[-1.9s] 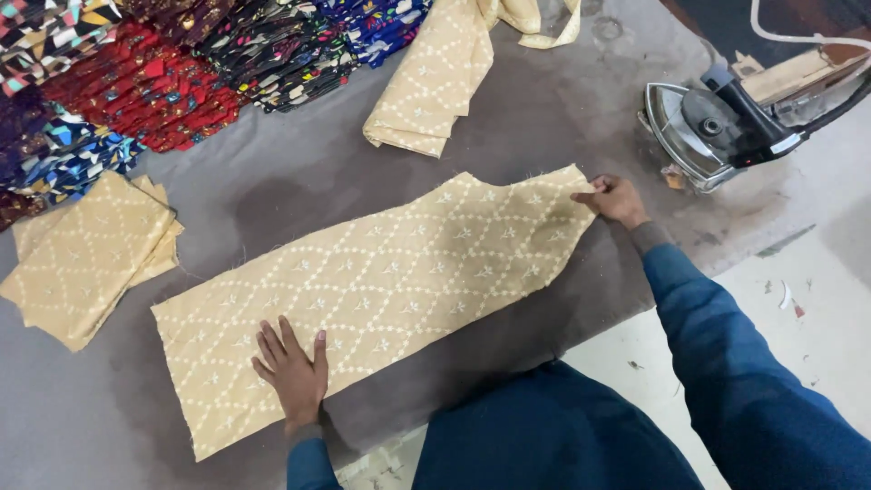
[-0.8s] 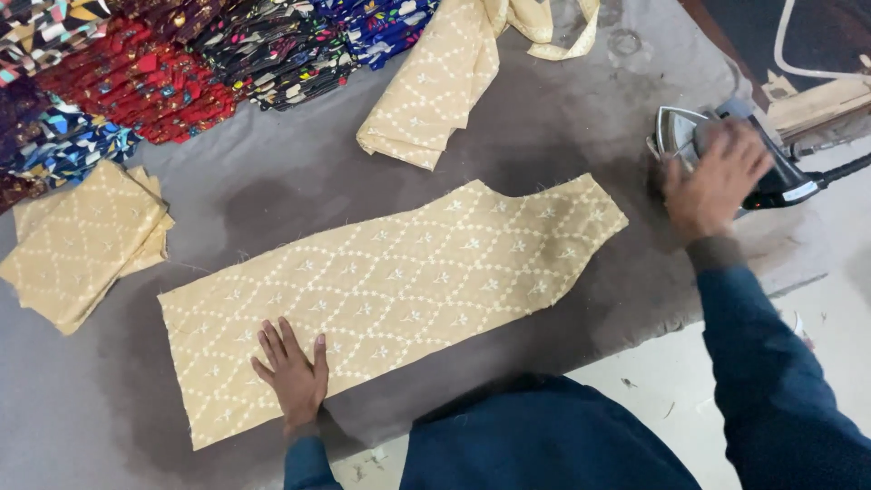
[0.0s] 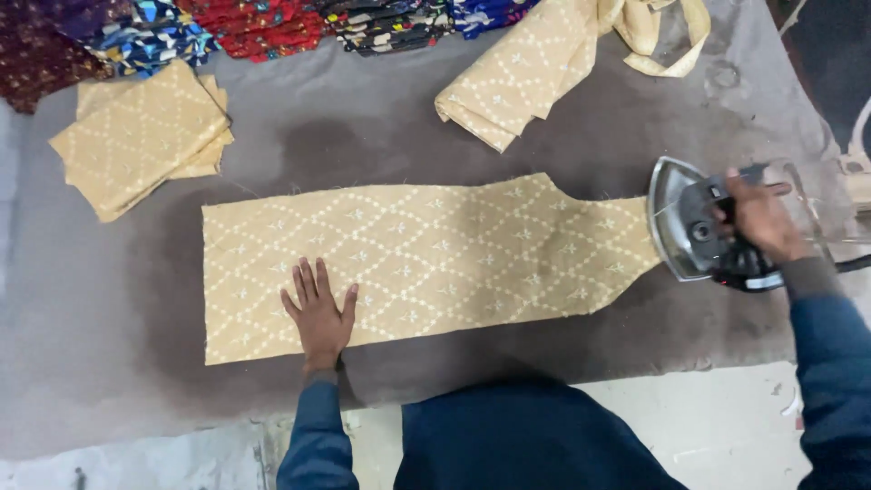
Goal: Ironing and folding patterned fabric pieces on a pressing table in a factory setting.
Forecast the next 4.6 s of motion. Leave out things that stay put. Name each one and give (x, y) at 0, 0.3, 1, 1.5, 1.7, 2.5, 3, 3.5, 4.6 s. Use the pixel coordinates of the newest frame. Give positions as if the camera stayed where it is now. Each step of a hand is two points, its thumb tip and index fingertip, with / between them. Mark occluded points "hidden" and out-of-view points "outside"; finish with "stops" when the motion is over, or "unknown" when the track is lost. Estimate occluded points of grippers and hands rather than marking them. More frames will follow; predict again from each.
steam iron with black handle: (710, 227) (498, 261) (401, 254) (348, 211) (331, 237) (237, 252) (207, 277) (264, 331) (396, 322)
left hand: (356, 290)/(319, 260) (327, 280)/(294, 258) (279, 290)/(239, 266) (276, 289)/(240, 266) (266, 291)/(230, 270) (163, 306)/(143, 284) (92, 313)/(98, 279) (95, 299)/(167, 258) (248, 286)/(219, 261)
right hand: (726, 168)/(720, 216) (488, 219)/(499, 237) (378, 205)/(392, 229) (325, 158)/(345, 181) (298, 198)/(321, 217) (171, 229)/(219, 238) (137, 259)/(188, 276) (194, 323)/(239, 323) (339, 325)/(369, 317)

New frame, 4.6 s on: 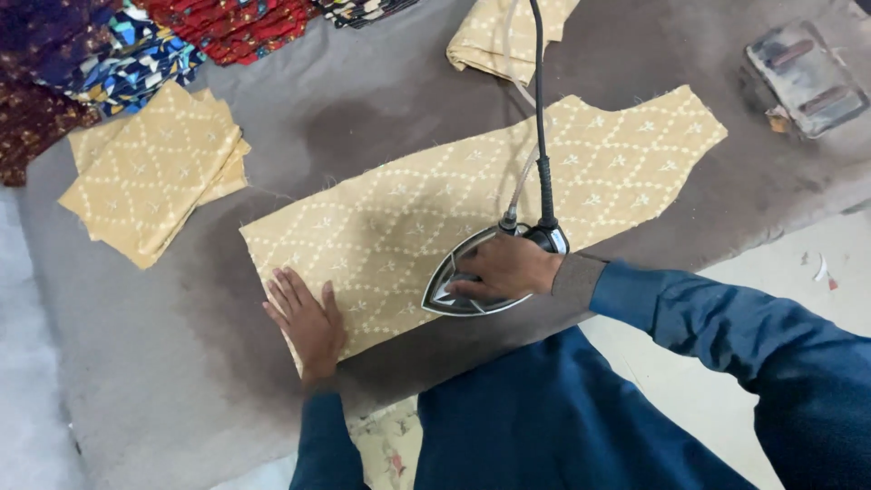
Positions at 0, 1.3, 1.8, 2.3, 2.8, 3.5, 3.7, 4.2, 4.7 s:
steam iron with black handle: (490, 272) (575, 202) (627, 196) (703, 107) (689, 101) (625, 96) (624, 81) (736, 68) (785, 31)
left hand: (329, 283)/(289, 269) (460, 246)/(415, 233) (495, 228)/(460, 207) (658, 224)/(642, 192) (690, 248)/(663, 205) (610, 186)/(551, 178) (646, 180)/(580, 167) (684, 177)/(622, 150) (713, 177)/(694, 133)
right hand: (443, 287)/(462, 275) (544, 212)/(547, 211) (591, 206)/(596, 201) (670, 88)/(678, 98) (664, 79)/(665, 92) (601, 62)/(615, 86) (603, 53)/(615, 79) (728, 23)/(722, 60) outside/(780, 17)

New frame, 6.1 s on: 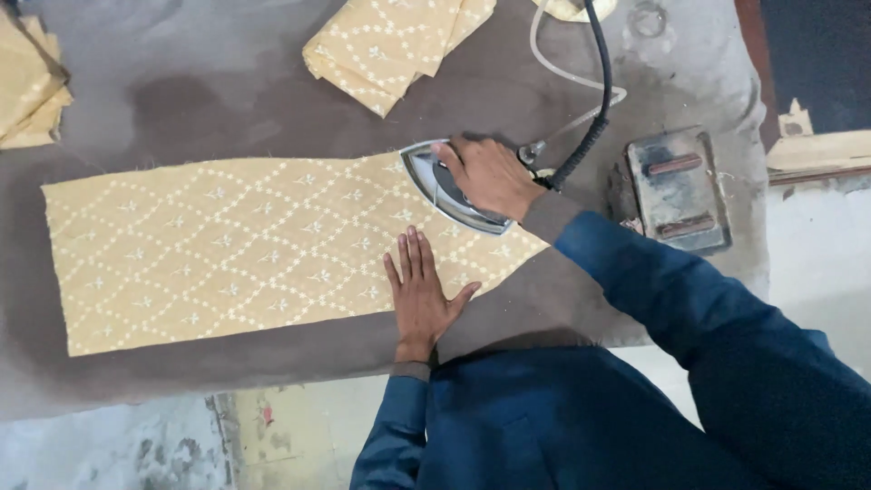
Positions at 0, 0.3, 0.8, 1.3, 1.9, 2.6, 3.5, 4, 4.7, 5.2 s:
steam iron with black handle: (463, 185) (445, 187) (485, 274) (378, 211) (383, 287) (334, 255) (213, 293) (104, 302) (39, 309) (32, 207)
left hand: (485, 285)/(423, 234) (389, 269)/(345, 247) (364, 274)/(315, 256) (330, 282)/(278, 263) (292, 278)/(249, 247) (220, 277)/(178, 251) (127, 302)/(92, 272) (25, 327)/(12, 295) outside (94, 299)/(59, 275)
right hand: (437, 148)/(458, 166) (412, 149)/(432, 170) (450, 268)/(466, 270) (328, 167)/(358, 180) (334, 278)/(381, 276) (314, 216)/(326, 226) (171, 279)/(201, 264) (48, 297)/(102, 282) outside/(46, 309) outside/(22, 176)

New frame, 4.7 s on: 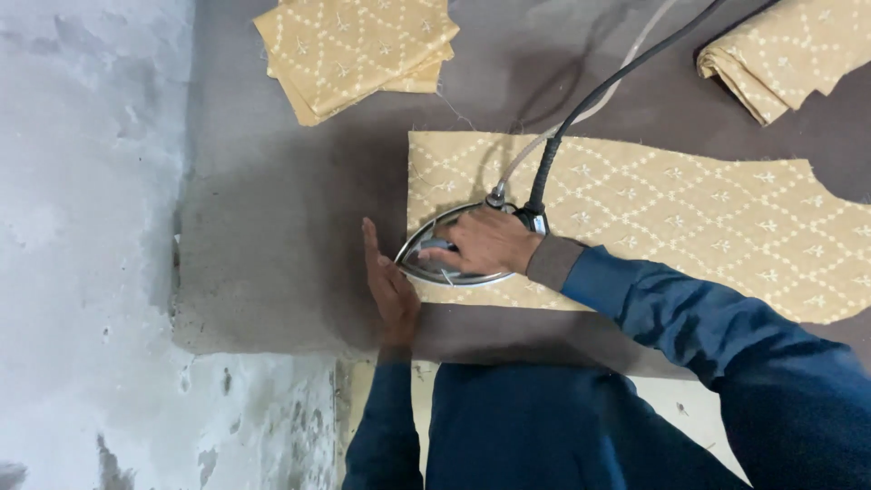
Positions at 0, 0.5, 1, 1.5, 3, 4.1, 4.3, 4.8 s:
steam iron with black handle: (465, 246) (456, 147) (547, 236) (600, 128) outside (806, 280) (716, 258) (616, 293)
left hand: (380, 262)/(367, 223) (459, 247)/(421, 218) (443, 242)/(421, 213) (488, 202)/(452, 164) (545, 201)/(502, 161) (507, 242)/(470, 205) (501, 244)/(467, 207) (451, 238)/(438, 202)
right hand: (424, 249)/(445, 248) (420, 109)/(440, 117) (520, 221)/(530, 224) (595, 66)/(612, 117) outside (795, 266)/(791, 263) (702, 245)/(698, 236) (603, 270)/(603, 263)

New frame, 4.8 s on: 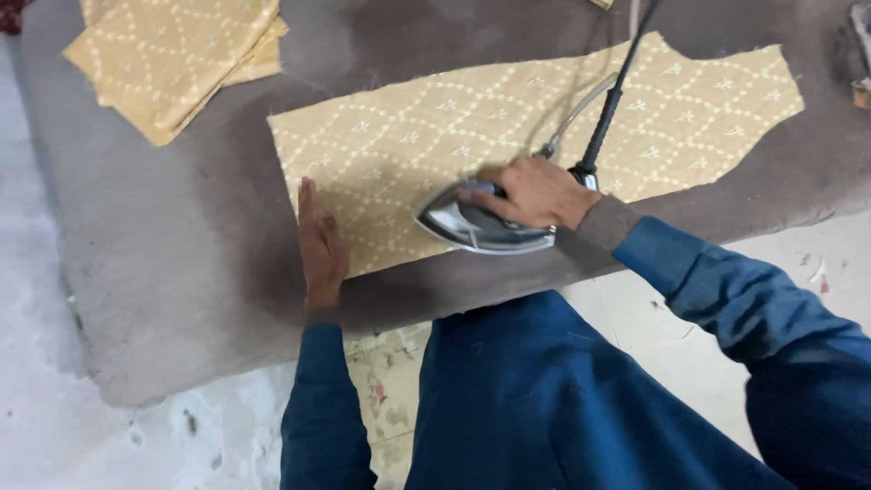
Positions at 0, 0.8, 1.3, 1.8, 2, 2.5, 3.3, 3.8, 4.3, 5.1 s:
steam iron with black handle: (494, 215) (352, 268) (480, 229) (673, 186) (737, 173) (823, 114) (794, 46) outside (801, 41) outside
left hand: (325, 212)/(308, 182) (191, 230)/(203, 190) (355, 201)/(342, 179) (455, 195)/(396, 186) (464, 186)/(408, 177) (703, 117)/(666, 85) (777, 194)/(759, 140) (802, 179)/(792, 119) (777, 139)/(758, 121) (720, 129)/(678, 83)
right hand: (469, 197)/(478, 191) (311, 302)/(306, 263) (441, 254)/(460, 237) (682, 187)/(680, 183) (751, 163)/(751, 163) (851, 75)/(839, 97) (804, 12)/(796, 27) outside (809, 11)/(807, 29) outside

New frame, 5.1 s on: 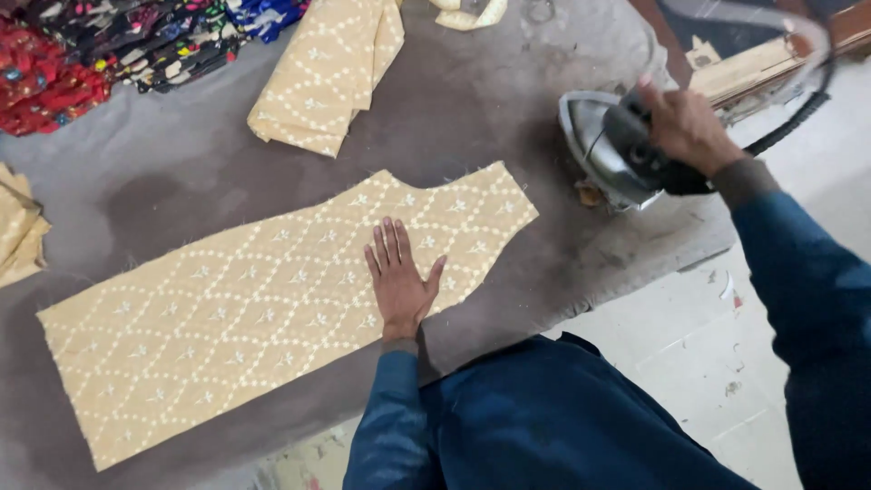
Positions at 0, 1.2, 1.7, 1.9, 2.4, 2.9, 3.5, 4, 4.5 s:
long beige patterned fabric panel: (286, 297) (286, 297) (281, 303) (256, 308) (200, 329) (213, 328) (213, 329) (220, 324) (202, 328)
left hand: (443, 257)/(396, 222) (424, 256)/(384, 231) (345, 311)/(314, 274) (316, 320)/(300, 286) (244, 299)/(224, 290) (178, 327)/(171, 321) (167, 359)/(140, 339) (148, 344)/(149, 338) (99, 370)/(100, 361)
right hand: (643, 96)/(643, 94) (475, 223)/(521, 188) (473, 223)/(501, 219) (445, 215)/(463, 197) (329, 302)/(360, 286) (338, 294)/(352, 294) (318, 281)/(339, 291) (324, 284)/(341, 282) (313, 281)/(331, 280)

